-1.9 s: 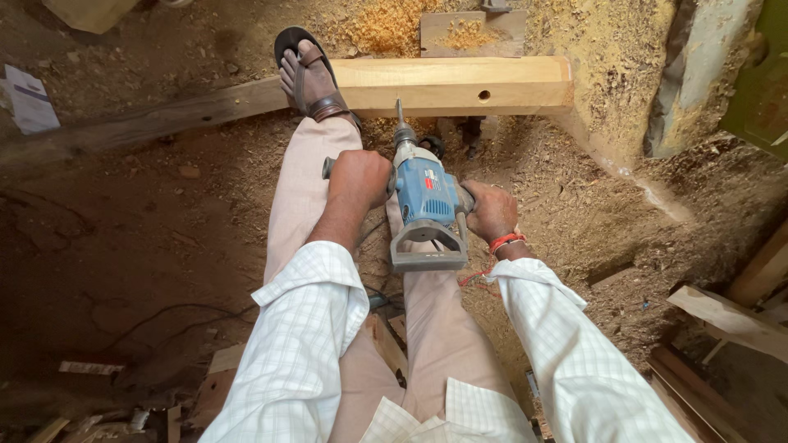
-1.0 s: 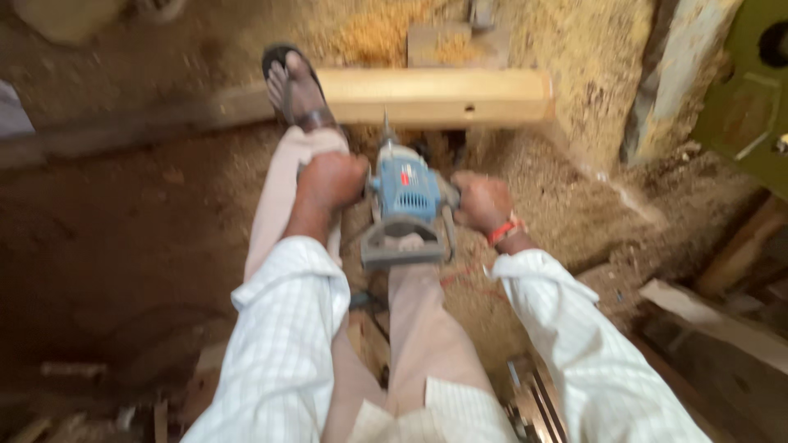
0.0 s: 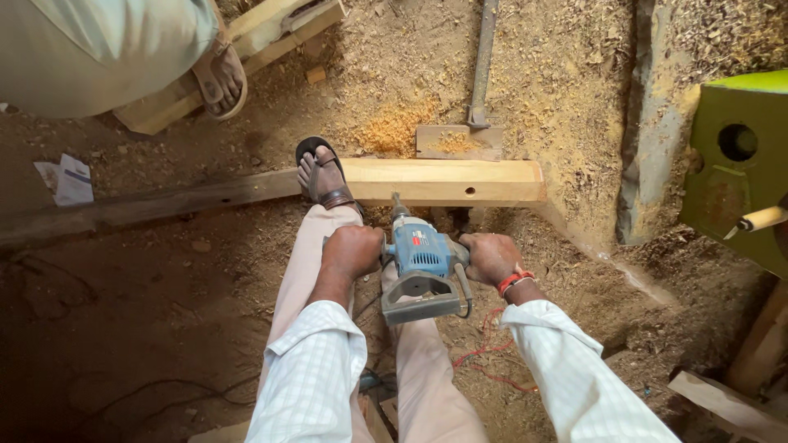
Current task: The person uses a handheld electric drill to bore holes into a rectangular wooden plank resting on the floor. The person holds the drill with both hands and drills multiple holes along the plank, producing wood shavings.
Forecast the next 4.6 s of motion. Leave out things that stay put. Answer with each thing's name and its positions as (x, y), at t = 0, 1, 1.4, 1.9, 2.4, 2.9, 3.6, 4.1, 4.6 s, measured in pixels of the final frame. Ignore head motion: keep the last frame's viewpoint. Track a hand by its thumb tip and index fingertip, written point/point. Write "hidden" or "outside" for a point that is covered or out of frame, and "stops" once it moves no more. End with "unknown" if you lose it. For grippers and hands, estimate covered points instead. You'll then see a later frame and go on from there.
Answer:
right hand: (459, 261)/(465, 252) (464, 261)/(467, 249) (463, 262)/(468, 246) (465, 260)/(466, 246) (466, 253)/(466, 240) (467, 256)/(468, 240) (466, 251)/(467, 239) (464, 255)/(469, 242) (461, 251)/(464, 236)

